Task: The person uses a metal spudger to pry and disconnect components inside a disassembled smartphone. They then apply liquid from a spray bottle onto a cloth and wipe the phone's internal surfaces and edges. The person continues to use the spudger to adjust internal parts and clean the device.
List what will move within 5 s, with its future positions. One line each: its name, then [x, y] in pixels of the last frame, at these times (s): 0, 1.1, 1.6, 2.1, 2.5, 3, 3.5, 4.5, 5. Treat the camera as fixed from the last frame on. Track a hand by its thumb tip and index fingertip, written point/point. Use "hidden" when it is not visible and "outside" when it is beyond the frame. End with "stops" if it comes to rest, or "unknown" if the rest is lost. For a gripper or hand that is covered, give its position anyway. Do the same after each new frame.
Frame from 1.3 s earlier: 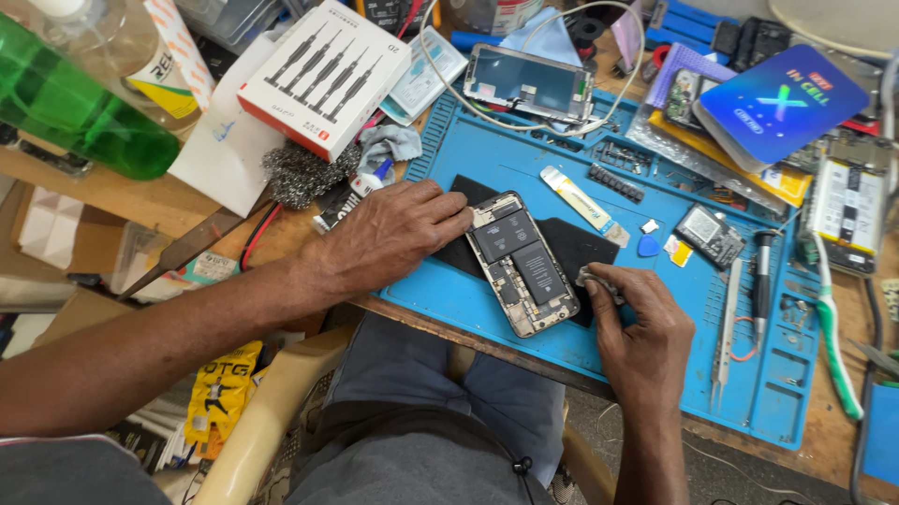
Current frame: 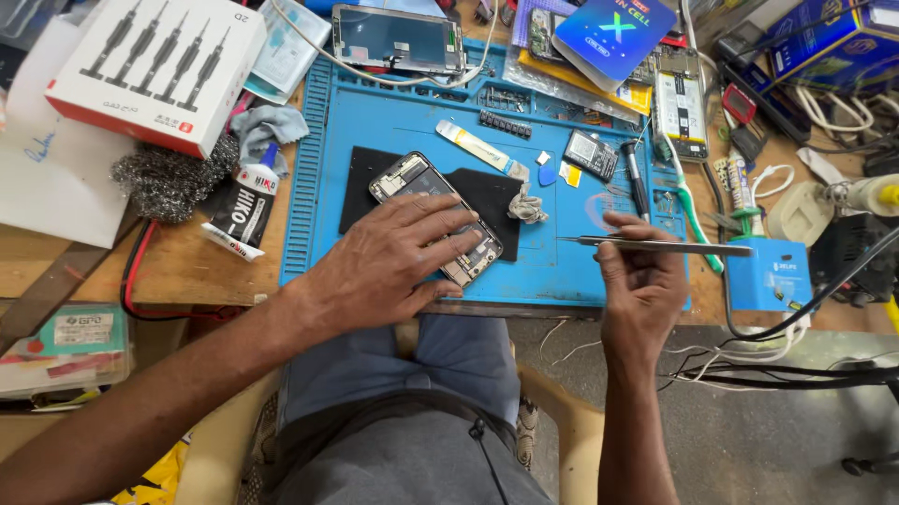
metal tweezers-like pry tool: [657, 245] [576, 293] [568, 298] [563, 289] [571, 288] [568, 282] [560, 268] [548, 250] [540, 237]
left hand: [450, 293]/[476, 235] [464, 290]/[481, 235] [465, 289]/[482, 235] [463, 289]/[482, 236] [462, 286]/[483, 234] [462, 284]/[483, 232] [459, 286]/[482, 233] [464, 283]/[479, 234] [465, 281]/[480, 235]
right hand: [603, 243]/[623, 222] [522, 263]/[525, 245] [519, 260]/[519, 244] [516, 252]/[516, 237] [522, 256]/[522, 241] [518, 250]/[519, 235] [510, 239]/[510, 225] [501, 226]/[499, 211] [494, 219]/[492, 205]

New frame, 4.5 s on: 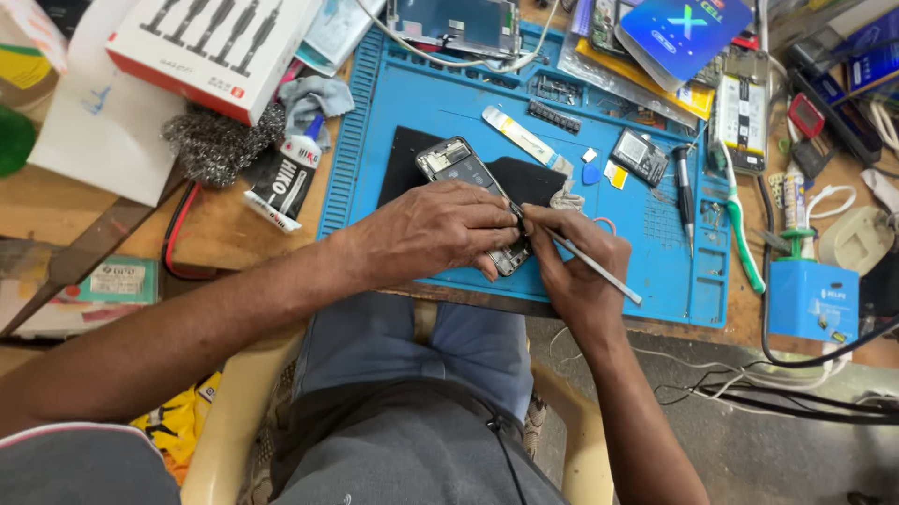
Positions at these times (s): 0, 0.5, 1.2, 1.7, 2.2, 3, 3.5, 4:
metal tweezers-like pry tool: [582, 257] [574, 243] [576, 224] [558, 206] [544, 201] [545, 177] [511, 141] [527, 140]
right hand: [534, 226]/[534, 210] [528, 218]/[528, 203] [513, 191]/[514, 178] [503, 173]/[503, 161] [493, 167]/[493, 151] [489, 158]/[488, 145] [465, 143]/[463, 133] [474, 140]/[474, 131]

